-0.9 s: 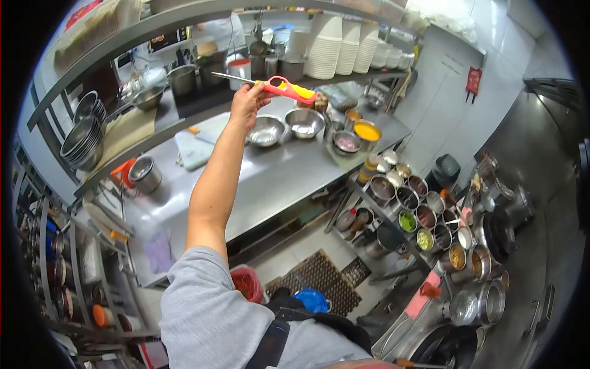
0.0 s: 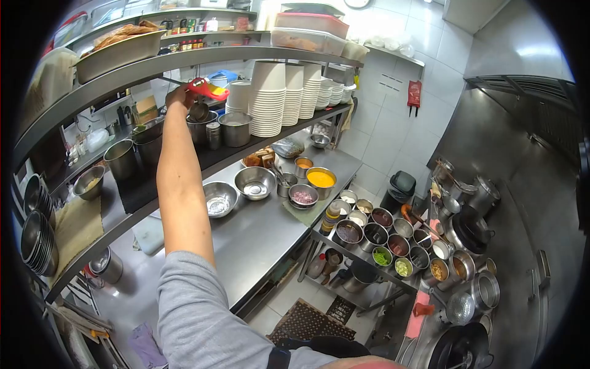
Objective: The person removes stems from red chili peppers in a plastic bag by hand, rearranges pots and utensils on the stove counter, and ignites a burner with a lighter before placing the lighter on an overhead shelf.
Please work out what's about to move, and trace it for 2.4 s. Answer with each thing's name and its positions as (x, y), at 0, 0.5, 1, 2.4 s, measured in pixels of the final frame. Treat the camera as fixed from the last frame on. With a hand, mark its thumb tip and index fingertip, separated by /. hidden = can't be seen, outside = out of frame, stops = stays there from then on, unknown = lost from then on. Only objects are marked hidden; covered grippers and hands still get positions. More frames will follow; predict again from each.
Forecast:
left hand: (188, 82)/(191, 84) (289, 280)/(290, 275) outside outside
right hand: outside/(366, 367) (359, 355)/(364, 350) outside unknown

